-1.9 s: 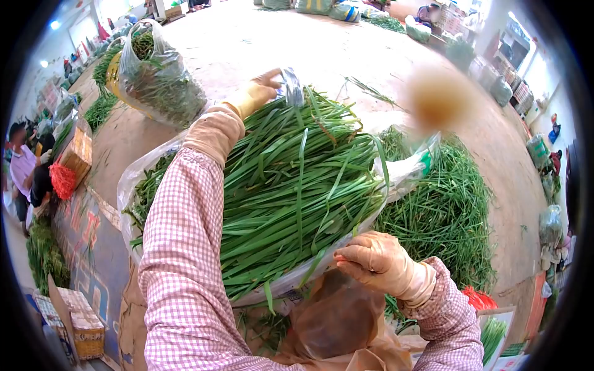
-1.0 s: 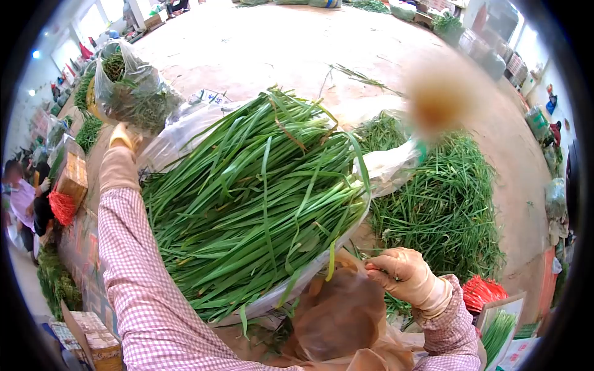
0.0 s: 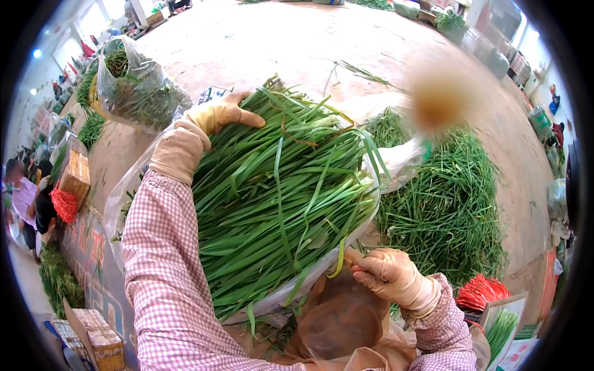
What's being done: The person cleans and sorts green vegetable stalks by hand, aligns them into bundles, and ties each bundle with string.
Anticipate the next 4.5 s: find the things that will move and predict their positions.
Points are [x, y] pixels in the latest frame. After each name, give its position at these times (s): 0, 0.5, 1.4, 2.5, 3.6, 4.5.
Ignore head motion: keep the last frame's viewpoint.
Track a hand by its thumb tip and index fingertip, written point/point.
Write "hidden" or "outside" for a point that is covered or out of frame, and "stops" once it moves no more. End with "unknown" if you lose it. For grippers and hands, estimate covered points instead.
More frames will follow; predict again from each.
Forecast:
bunch of green chive stalks: [251, 116] [216, 113] [168, 153] [409, 303] [432, 334] [374, 356]
left hand: [264, 122]/[265, 104] [235, 105]/[231, 78] [212, 142]/[188, 112] [238, 329]/[255, 256] outside/[421, 354] [353, 370]/[358, 348]
right hand: [357, 277]/[358, 269] [352, 247]/[350, 235] [134, 153]/[142, 122] [502, 263]/[498, 259] [484, 295]/[481, 289] [396, 358]/[401, 348]

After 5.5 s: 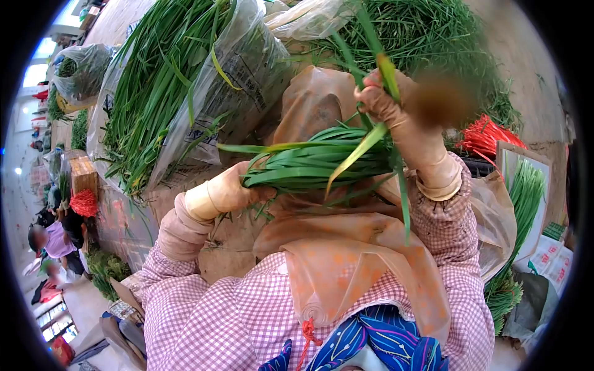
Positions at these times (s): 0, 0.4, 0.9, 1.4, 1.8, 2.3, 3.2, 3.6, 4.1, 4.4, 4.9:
bunch of green chive stalks: [316, 162] [325, 164] [319, 179] [311, 186] [331, 172] hidden hidden hidden hidden hidden hidden
left hand: [273, 195]/[287, 167] [245, 178]/[266, 176] [262, 207]/[271, 179] stops
right hand: [358, 92]/[351, 84] [466, 71]/[457, 77] [389, 131]/[393, 78] [344, 132]/[332, 124] [528, 107]/[517, 96] [383, 144]/[393, 130] [498, 142]/[497, 134] [546, 195]/[545, 189] unknown

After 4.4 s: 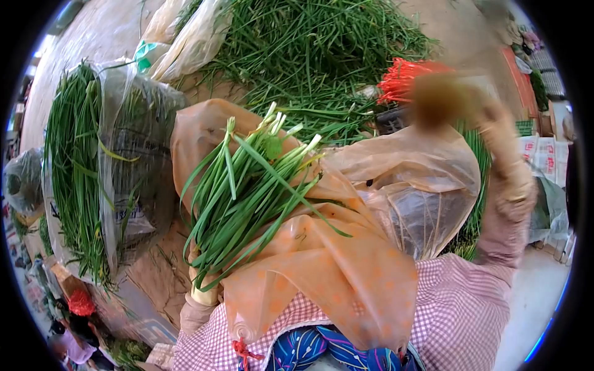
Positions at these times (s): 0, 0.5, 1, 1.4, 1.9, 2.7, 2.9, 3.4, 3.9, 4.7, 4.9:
bunch of green chive stalks: hidden hidden hidden hidden hidden hidden hidden hidden [239, 209] [228, 231] [221, 236]
right hand: [470, 107]/[465, 95] [339, 79]/[341, 68] [359, 98]/[365, 97] [278, 141]/[281, 136] [278, 149]/[284, 140] [360, 101]/[355, 106] [309, 137]/[311, 118] [318, 89]/[321, 64] [225, 145]/[219, 131] [212, 217]/[202, 218] [215, 232]/[206, 227]

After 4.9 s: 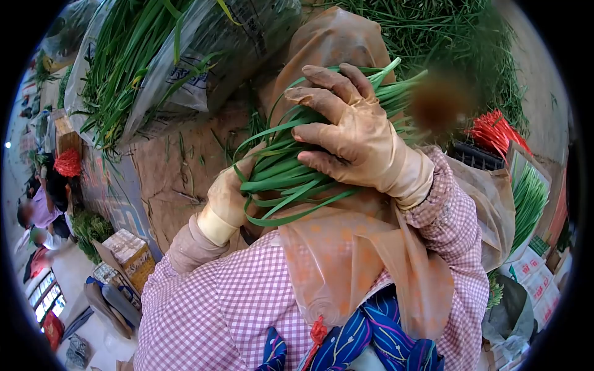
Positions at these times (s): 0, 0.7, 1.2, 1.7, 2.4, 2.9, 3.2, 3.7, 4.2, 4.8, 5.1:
bunch of green chive stalks: [297, 158] [306, 146] [335, 143] [329, 141] [381, 141] [404, 143] [415, 149] [409, 138] [413, 142] [403, 149] [386, 155]
left hand: [278, 193]/[276, 143] [277, 188]/[274, 146] [255, 170]/[276, 146] [258, 193]/[262, 156] [398, 128]/[390, 87] [450, 93]/[447, 73] [441, 160]/[435, 98] [423, 167]/[427, 145] [425, 158]/[427, 142] [422, 92]/[423, 115] [417, 124]/[416, 112]
right hand: [311, 150]/[307, 138] [322, 163]/[337, 141] [468, 104]/[452, 90] [478, 138]/[473, 129] [444, 92]/[422, 75] [460, 87]/[453, 78] [465, 92]/[459, 82] [495, 100]/[485, 101] [515, 100]/[478, 61] [482, 116]/[443, 82] [431, 151]/[451, 108]

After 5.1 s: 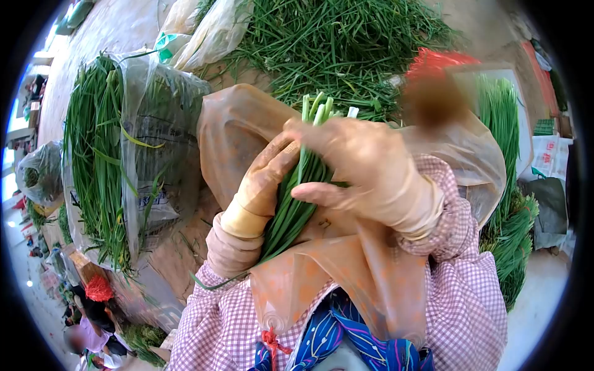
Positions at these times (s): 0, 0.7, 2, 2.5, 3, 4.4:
bunch of green chive stalks: [295, 190] [296, 169] [286, 172] [265, 160] [275, 155] [431, 39]
left hand: [298, 152]/[308, 133] [288, 149]/[316, 129] [296, 163]/[315, 134] [270, 144]/[293, 114] [295, 135]/[292, 109] [277, 95]/[312, 95]
right hand: [304, 175]/[302, 126] [374, 78]/[349, 65] [450, 46]/[445, 50] [375, 54]/[377, 57] [315, 30]/[311, 41] [387, 57]/[383, 39]

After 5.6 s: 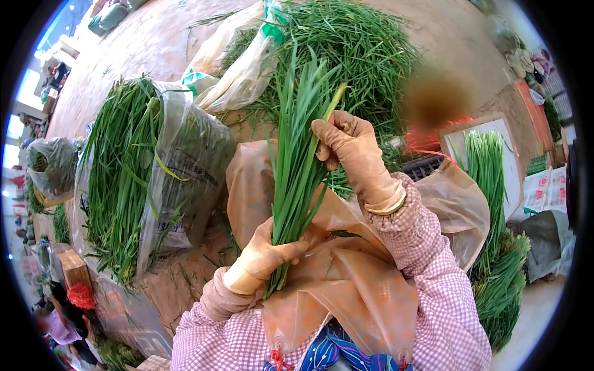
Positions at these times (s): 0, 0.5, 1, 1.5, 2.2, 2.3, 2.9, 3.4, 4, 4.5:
bunch of green chive stalks: [297, 176] [268, 182] [286, 167] [298, 176] [305, 179] [309, 179] [311, 183] [319, 177] [326, 176] [331, 177]
left hand: [306, 245]/[305, 223] [277, 224]/[293, 198] [297, 236]/[305, 208] [295, 237]/[307, 227] [298, 247]/[308, 230] [302, 245]/[309, 235] [298, 250]/[308, 233] [303, 252]/[319, 234] [308, 255]/[318, 246] [309, 258]/[315, 248]
right hand: [318, 119]/[317, 135] [411, 156]/[394, 183] [411, 138]/[409, 124] [322, 146]/[319, 137] [346, 127]/[343, 126] [334, 136]/[332, 135] [343, 141]/[340, 145] [363, 134]/[361, 139] [360, 157]/[360, 161] [415, 114]/[410, 111]

